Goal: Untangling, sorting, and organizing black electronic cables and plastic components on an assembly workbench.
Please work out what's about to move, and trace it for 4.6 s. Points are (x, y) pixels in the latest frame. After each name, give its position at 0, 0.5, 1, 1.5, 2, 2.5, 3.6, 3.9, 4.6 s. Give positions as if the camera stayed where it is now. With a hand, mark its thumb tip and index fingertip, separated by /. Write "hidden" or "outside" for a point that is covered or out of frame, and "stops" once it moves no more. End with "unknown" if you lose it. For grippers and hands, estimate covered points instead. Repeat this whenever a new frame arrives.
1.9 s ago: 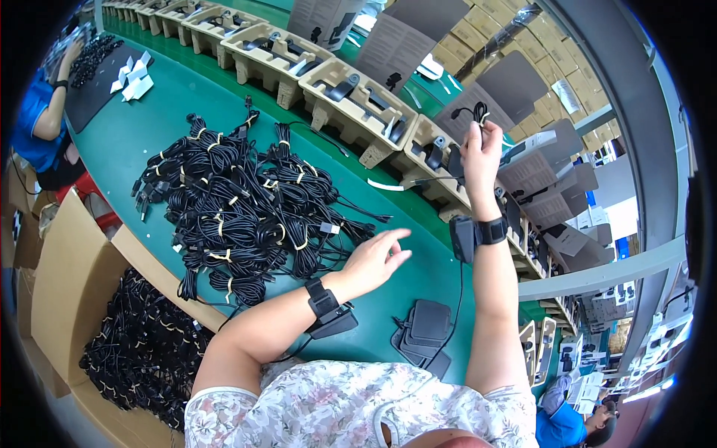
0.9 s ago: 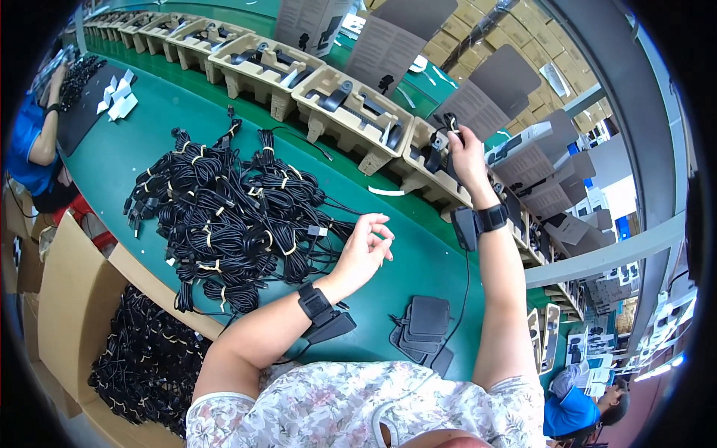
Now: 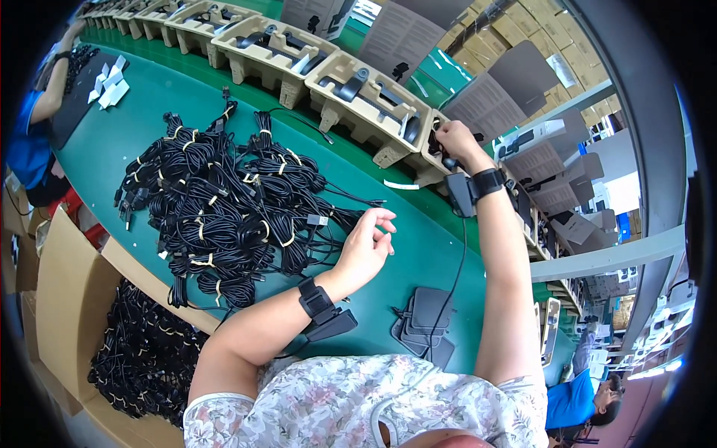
bundled black cable: (436, 134) (449, 147) (472, 173) stops
bundled black cable: hidden hidden hidden hidden (308, 175) (309, 169) (447, 192) (383, 220) (419, 115)
square black plastic pad: (431, 308) (431, 308) (426, 303) (451, 127) (422, 116) (434, 128) stops
square black plastic pad: hidden hidden (421, 325) (402, 248) stops
left hand: (387, 238)/(392, 217) (379, 233)/(385, 213) (383, 242)/(391, 226) (377, 238)/(379, 214) (386, 240)/(388, 213) (402, 250)/(401, 228) (381, 195)/(389, 185) (397, 221)/(397, 197) (386, 225)/(392, 193)
right hand: (442, 132)/(442, 138) (450, 146)/(454, 139) (429, 320)/(435, 282) (458, 136)/(460, 142) (429, 110)/(445, 111) (294, 177)/(295, 158) (452, 188)/(450, 172) (390, 224)/(388, 200) (418, 112)/(430, 107)

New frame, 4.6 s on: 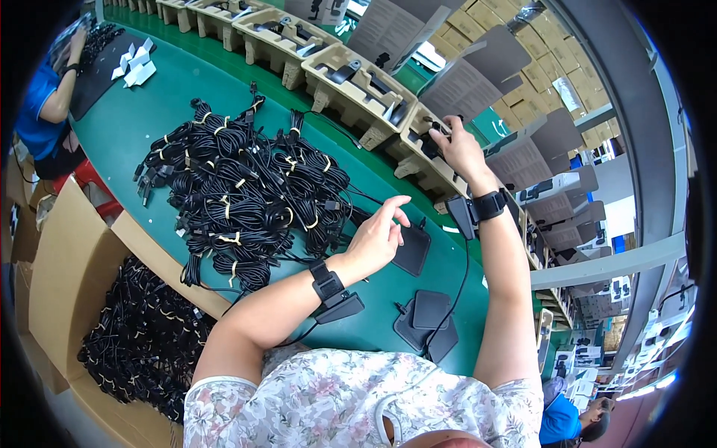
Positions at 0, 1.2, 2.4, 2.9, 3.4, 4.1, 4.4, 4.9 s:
bundled black cable: (437, 130) (428, 136) (461, 168) stops
bundled black cable: hidden hidden hidden hidden hidden (327, 165) (334, 162) (429, 168)
square black plastic pad: (411, 248) (411, 248) (426, 207) (419, 111) (425, 126) stops
left hand: (398, 230)/(407, 200) (395, 235)/(407, 226) (383, 221)/(392, 200) (388, 221)/(398, 201) (386, 228)/(391, 214) (399, 247)/(410, 232) (387, 246)/(394, 238) (409, 206)/(406, 185)
right hand: (436, 127)/(447, 124) (427, 124)/(435, 131) (438, 190)/(432, 179) (424, 87)/(423, 83) (333, 146)/(337, 136) (376, 160)/(365, 151) (340, 160)/(342, 153) (434, 158)/(413, 161)

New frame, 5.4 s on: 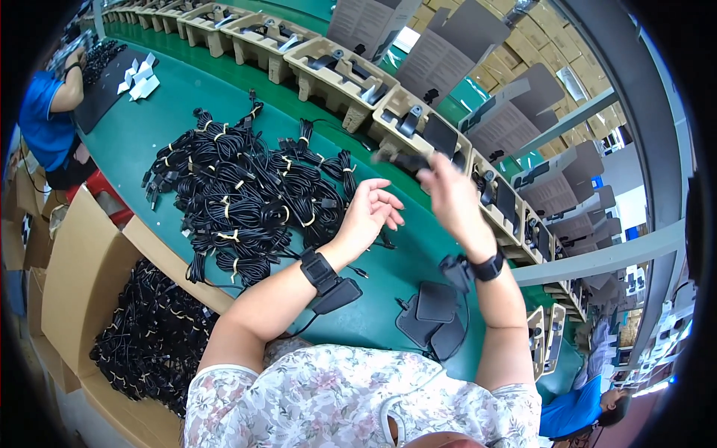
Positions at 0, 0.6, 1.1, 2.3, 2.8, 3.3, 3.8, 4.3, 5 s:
bundled black cable: (412, 164) (407, 113) (409, 121) (421, 140) stops
square black plastic pad: (447, 339) (447, 339) (447, 339) (447, 339) (444, 325) (479, 340) (500, 363) (543, 369) (518, 359)
square black plastic pad: (436, 302) (436, 302) (436, 302) (436, 302) (443, 301) (476, 308) (510, 335) (507, 331) (529, 327)
left hand: (392, 206)/(392, 188) (394, 228)/(398, 206) (392, 230)/(398, 213) (377, 228)/(378, 218) (416, 310)/(439, 287) (464, 321)/(463, 306) (490, 346)/(501, 322) (493, 334)/(500, 322) (505, 323)/(526, 314)
right hand: (421, 176)/(422, 160) (406, 104)/(413, 108) (408, 107)/(416, 113) (496, 334)/(506, 321) (429, 337)/(447, 312) (476, 348)/(487, 328) (505, 366)/(516, 348) (553, 372)/(556, 366) (558, 358)/(566, 362)

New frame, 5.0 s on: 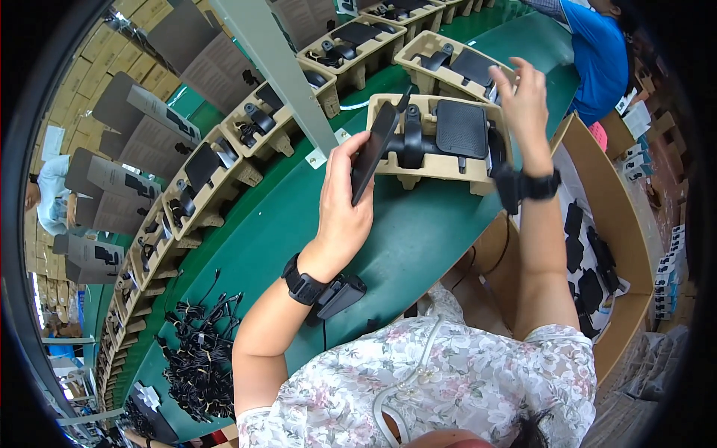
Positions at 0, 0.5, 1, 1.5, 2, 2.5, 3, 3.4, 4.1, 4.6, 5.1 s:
bundled black cable: (181, 322) (181, 322) (181, 322) (181, 322) (181, 322) (181, 322) (181, 322) (181, 322) (173, 308) (174, 274) (164, 270)
square black plastic pad: (374, 151) (363, 152) (421, 108) (396, 134) (283, 284) (220, 310) (147, 236) (149, 230) (142, 273) stops
molded pulp tray with black parts: (457, 67) (464, 74) (475, 77) stops
left hand: (367, 175)/(363, 141) (357, 177)/(356, 143) (380, 143)/(391, 87) (367, 156)/(362, 125) (292, 272)/(284, 249) (230, 307)/(226, 298) (227, 342)/(212, 336) (222, 367)/(212, 362) (220, 369)/(209, 365) (239, 322)/(246, 316) (205, 315)/(199, 306)
right hand: (494, 76)/(509, 65) (511, 75)/(515, 65) (429, 126)/(411, 103) (426, 132)/(413, 108) (379, 237)/(362, 214) (272, 299)/(255, 282) (151, 193)/(147, 181) (144, 192)/(139, 192) (177, 316)/(177, 303) (176, 298)/(165, 281) (183, 275)/(161, 263)

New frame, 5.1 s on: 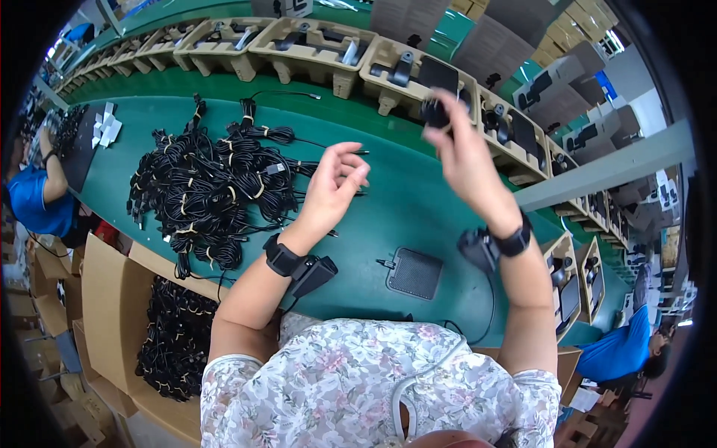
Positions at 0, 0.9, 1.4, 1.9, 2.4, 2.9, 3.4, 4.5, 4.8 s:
bundled black cable: (435, 112) (411, 53) (410, 63) (408, 77) (408, 77) hidden hidden hidden hidden
bundled black cable: hidden hidden hidden hidden hidden hidden hidden (348, 147) (365, 130)
square black plastic pad: (414, 273) (414, 273) (414, 273) (414, 273) (427, 262) (432, 38) (395, 45) (426, 64) (426, 64)
left hand: (369, 174)/(366, 158) (361, 182)/(360, 161) (360, 182)/(363, 167) (389, 238)/(389, 218) (396, 242)/(392, 231) (387, 205)/(379, 196) (392, 208)/(385, 198) (350, 159)/(364, 151) (353, 157)/(364, 149)
right hand: (429, 138)/(433, 102) (404, 53)/(421, 47) (414, 60)/(416, 57) (418, 232)/(421, 200) (430, 277)/(432, 239) (435, 10)/(430, 5) (369, 39)/(373, 30) (333, 158)/(327, 150) (345, 151)/(337, 136)

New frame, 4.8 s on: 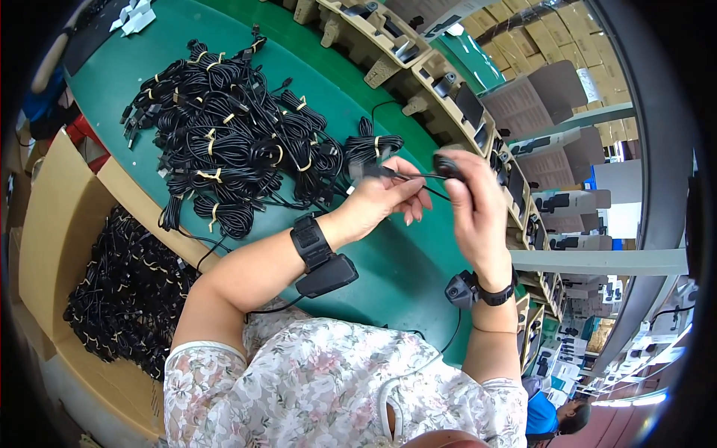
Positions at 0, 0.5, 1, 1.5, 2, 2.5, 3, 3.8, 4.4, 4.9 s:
bundled black cable: (447, 168) (471, 101) (463, 83) (450, 94) (448, 91) (453, 101) (454, 104) (464, 111) stops
bundled black cable: (365, 132) (365, 132) (388, 161) (387, 157) (386, 156) (387, 157) (402, 184) (500, 254) (502, 341) (555, 327)
bundled black cable: (376, 147) (393, 165) (404, 176) (405, 175) (405, 177) (406, 178) (417, 218) (428, 256) stops
left hand: (418, 182)/(425, 177) (403, 177)/(405, 134) (394, 212)/(406, 176) (394, 216)/(405, 182) (393, 215)/(404, 181) (391, 215)/(403, 182) (404, 248)/(416, 225) (416, 217)/(424, 214) (490, 331)/(481, 324) (429, 248)/(430, 239)
right hand: (440, 185)/(440, 168) (469, 112)/(471, 102) (475, 74)/(475, 73) (471, 75)/(471, 75) (452, 82)/(457, 84) (459, 88)/(464, 91) (451, 93)/(463, 94) (476, 239)/(482, 219) (477, 343)/(496, 323) (549, 324)/(551, 324)

